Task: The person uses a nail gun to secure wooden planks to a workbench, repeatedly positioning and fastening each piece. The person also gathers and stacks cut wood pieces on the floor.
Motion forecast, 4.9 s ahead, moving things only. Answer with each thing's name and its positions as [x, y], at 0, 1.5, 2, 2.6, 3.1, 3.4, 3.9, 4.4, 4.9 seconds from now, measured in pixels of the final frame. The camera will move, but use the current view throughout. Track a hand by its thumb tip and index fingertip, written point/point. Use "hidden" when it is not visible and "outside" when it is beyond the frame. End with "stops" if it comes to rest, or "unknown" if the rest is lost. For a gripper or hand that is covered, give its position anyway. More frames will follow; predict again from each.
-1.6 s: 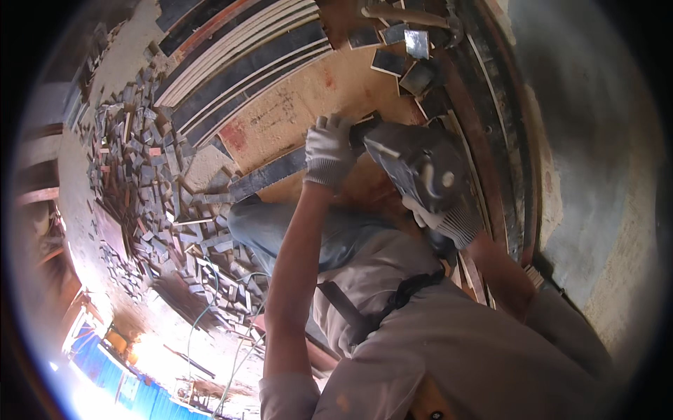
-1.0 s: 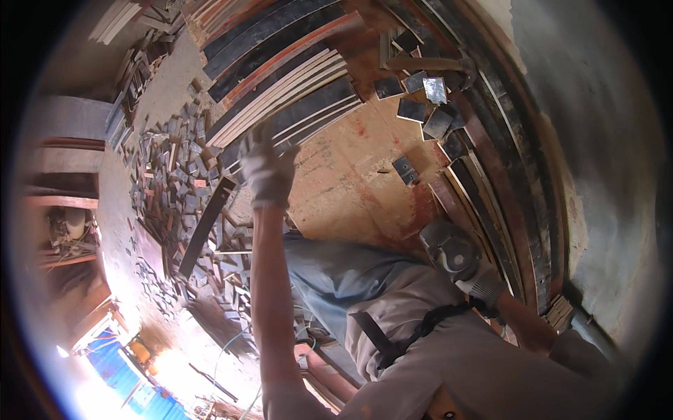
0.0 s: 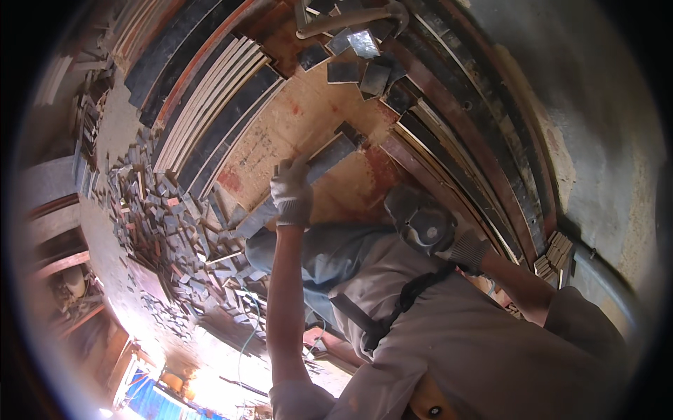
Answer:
dark gray nail gun: [421, 219] [421, 224] [422, 204] [411, 160] [424, 160] [429, 198] [422, 211] [422, 216] [419, 217]
long dark plywood strip: [297, 181] [288, 190] [289, 190] [291, 192] [289, 183] [200, 254] hidden hidden hidden
long dark plywood strip: [232, 131] [232, 131] [232, 131] [232, 131] [232, 131] [232, 131] [225, 128] [293, 180] [306, 175]
small dark plywood square: [343, 71] [333, 150] [336, 148] [337, 149] [334, 148] [202, 195] hidden hidden hidden
left hand: [302, 169]/[305, 155] [337, 165]/[322, 140] [339, 161]/[326, 140] [342, 158]/[330, 141] [338, 154]/[322, 138] [229, 189]/[196, 181] [249, 125]/[231, 104] [297, 170]/[307, 152] [382, 104]/[352, 88]
right hand: [422, 251]/[427, 221] [419, 252]/[420, 216] [416, 235]/[421, 214] [404, 204]/[408, 202] [414, 204]/[414, 196] [431, 225]/[434, 200] [424, 238]/[438, 206] [422, 238]/[431, 222] [424, 243]/[430, 225]

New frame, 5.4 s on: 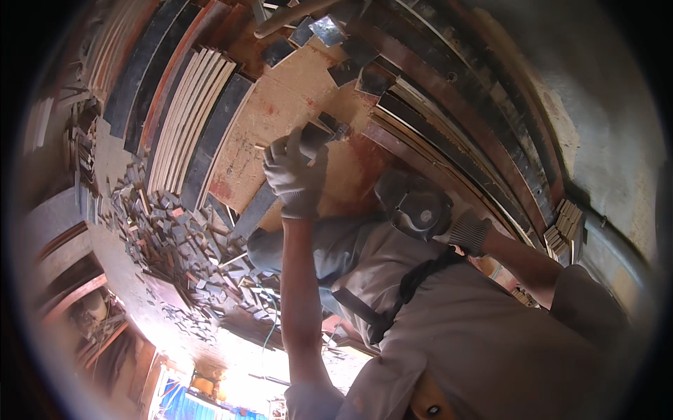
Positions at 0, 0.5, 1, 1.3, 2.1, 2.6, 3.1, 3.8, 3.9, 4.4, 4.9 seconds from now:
dark gray nail gun: [414, 207] [416, 207] [414, 205] [414, 190] [396, 142] [429, 175] [415, 198] [414, 202] [413, 204] [413, 205] [401, 214]
long dark plywood strip: [271, 190] [272, 189] [273, 185] [267, 189] [245, 214] [189, 272] hidden hidden hidden hidden hidden
long dark plywood strip: hidden hidden [217, 137] [217, 137] [217, 137] [217, 137] [215, 139] [283, 182] [287, 181] [268, 171] [280, 160]
small dark plywood square: [312, 139] [316, 138] [316, 139] [317, 138] [317, 139] [212, 188] hidden hidden hidden hidden hidden
left hand: [323, 145]/[295, 127] [327, 153]/[301, 132] [325, 151]/[300, 132] [326, 149]/[302, 131] [327, 147]/[307, 131] [237, 188]/[203, 183] [241, 141]/[217, 126] [340, 144]/[306, 126] [348, 134]/[317, 115] [331, 136]/[304, 107] [244, 161]/[206, 158]
right hand: [419, 232]/[423, 202] [420, 231]/[424, 202] [419, 230]/[425, 203] [414, 224]/[413, 196] [390, 173]/[397, 178] [433, 209]/[430, 181] [419, 224]/[426, 198] [418, 228]/[423, 205] [418, 229]/[423, 206] [420, 231]/[424, 210] [410, 235]/[408, 210]

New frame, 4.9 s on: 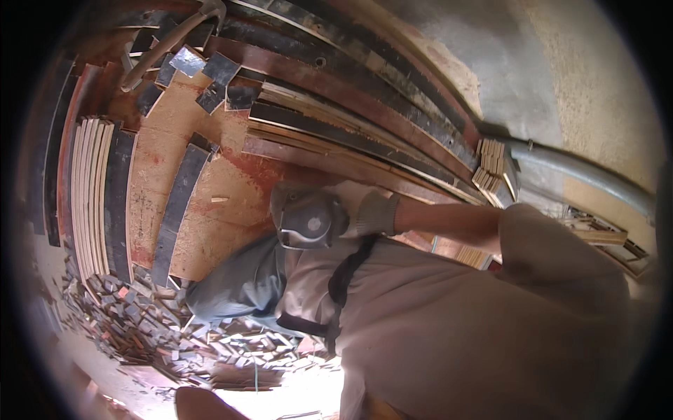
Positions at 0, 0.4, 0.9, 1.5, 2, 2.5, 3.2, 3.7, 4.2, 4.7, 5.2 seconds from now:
dark gray nail gun: [308, 216] [309, 217] [307, 221] [315, 217] [320, 215] [322, 217] [324, 212] [302, 156] [271, 129] [264, 130] [320, 191]
long dark plywood strip: [177, 210] [177, 210] [177, 210] [177, 210] [177, 210] [165, 224] [165, 227] [163, 228] [163, 233] [157, 235] [139, 358]
small dark plywood square: [241, 97] [241, 97] [241, 97] [246, 99] [192, 158] [193, 167] [197, 161] [200, 155] [203, 153] [200, 157] [125, 314]
left hand: [146, 220]/[114, 229] [143, 228]/[109, 235] [136, 231]/[96, 239] [243, 109]/[240, 80] [208, 169]/[177, 156] [208, 175]/[177, 165] [205, 174]/[183, 165] [208, 166]/[189, 161] [206, 160]/[193, 154] [208, 158]/[190, 153] [138, 245]/[107, 251]
right hand: [325, 234]/[315, 210] [331, 237]/[317, 205] [336, 239]/[322, 204] [340, 237]/[325, 203] [341, 240]/[327, 200] [343, 242]/[329, 201] [338, 236]/[326, 199] [316, 201]/[310, 176] [291, 192]/[284, 183] [286, 186]/[276, 173] [338, 215]/[331, 190]

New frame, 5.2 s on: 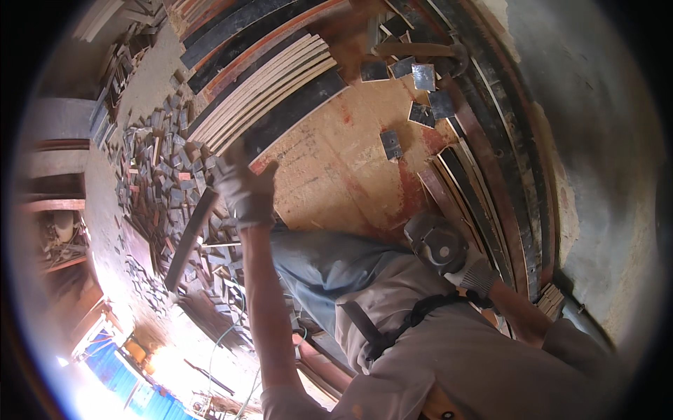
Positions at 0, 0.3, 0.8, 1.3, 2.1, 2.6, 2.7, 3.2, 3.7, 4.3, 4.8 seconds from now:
dark gray nail gun: [436, 241] [433, 246] [434, 246] [429, 252] [429, 254] [433, 244] [436, 228] [446, 179] [449, 184] [436, 237] [431, 245]
long dark plywood strip: [286, 115] [276, 123] [324, 169] [325, 168] [308, 175] [309, 174] [310, 174] [311, 175] [311, 176] [213, 222] hidden
long dark plywood strip: hidden hidden [285, 121] [285, 121] [285, 121] [285, 121] [285, 121] [285, 121] [285, 121] [285, 121] [308, 164]
small dark plywood square: [423, 114] [423, 114] [423, 114] [420, 117] [372, 152] [373, 152] [373, 151] [377, 151] [376, 151] hidden hidden
left hand: [272, 162]/[242, 141] [307, 124]/[292, 100] [340, 176]/[334, 149] [414, 131]/[407, 106] [368, 168]/[361, 139] [369, 166]/[364, 141] [372, 165]/[364, 143] [376, 159]/[369, 143] [374, 157]/[368, 143] [305, 149]/[278, 123] [310, 152]/[320, 138]
right hand: [437, 267]/[444, 247] [435, 270]/[444, 253] [433, 274]/[441, 254] [430, 274]/[436, 253] [430, 275]/[437, 256] [431, 269]/[440, 249] [428, 257]/[437, 236] [427, 224]/[426, 212] [431, 230]/[429, 214] [434, 263]/[443, 239] [429, 271]/[440, 251]

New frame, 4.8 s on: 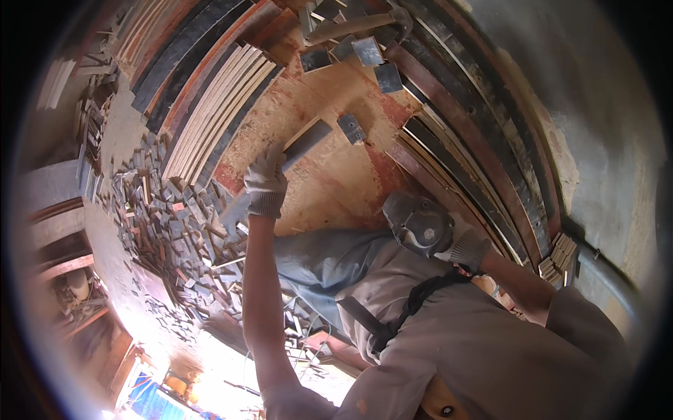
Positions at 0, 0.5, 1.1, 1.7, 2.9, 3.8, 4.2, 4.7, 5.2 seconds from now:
dark gray nail gun: [419, 223] [415, 228] [419, 226] [417, 232] [418, 228] [408, 151] [423, 152] [434, 183] [424, 208]
long dark plywood strip: [273, 171] [303, 167] [307, 161] [307, 161] [299, 167] [264, 181] [255, 189] [236, 204] hidden
small dark plywood square: [388, 78] [388, 78] [379, 80] [333, 145] [338, 141] [337, 142] [339, 141] [321, 142] hidden
left hand: [277, 157]/[282, 142] [327, 133]/[310, 119] [393, 94]/[373, 86] [332, 149]/[315, 129] [336, 158]/[322, 132] [341, 156]/[329, 133] [342, 153]/[331, 133] [322, 158]/[305, 137] [216, 115]/[191, 103]
right hand: [422, 250]/[430, 226] [419, 255]/[423, 227] [423, 257]/[426, 229] [418, 254]/[424, 226] [420, 251]/[425, 225] [402, 186]/[407, 197] [413, 207]/[406, 189] [428, 215]/[428, 195] [428, 236]/[435, 207]

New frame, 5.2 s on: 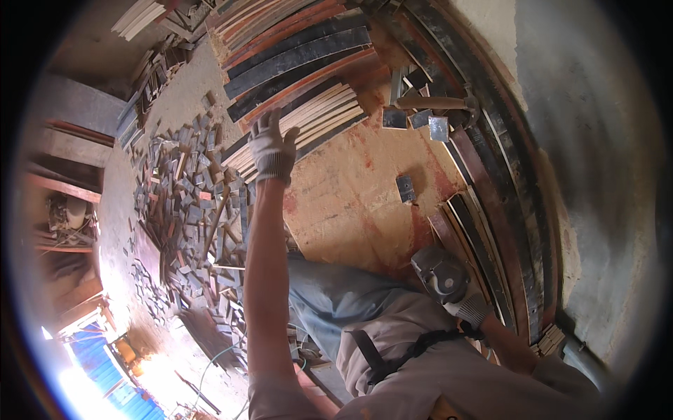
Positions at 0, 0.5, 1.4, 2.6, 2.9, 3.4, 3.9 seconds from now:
dark gray nail gun: [441, 274] [436, 283] [431, 288] [426, 291] [428, 292] [432, 285] [440, 228]
long scuffed dark plywood strip: hidden [271, 121] [344, 199] [331, 207] stops
long dark plywood strip: [284, 115] [275, 117] [302, 138] stops
small dark plywood square: [394, 119] [394, 119] [394, 119] [383, 193] [386, 192] stops
left hand: [295, 131]/[277, 109] [286, 108]/[281, 104] [354, 187]/[355, 174] [382, 209]/[374, 176] [384, 206]/[378, 179] [384, 204]/[379, 182] [390, 201]/[386, 182]
right hand: [437, 299]/[450, 276] [433, 308]/[446, 280] [426, 312]/[437, 282] [426, 311]/[442, 286] [427, 314]/[443, 285] [428, 305]/[441, 283] [429, 259]/[429, 257]

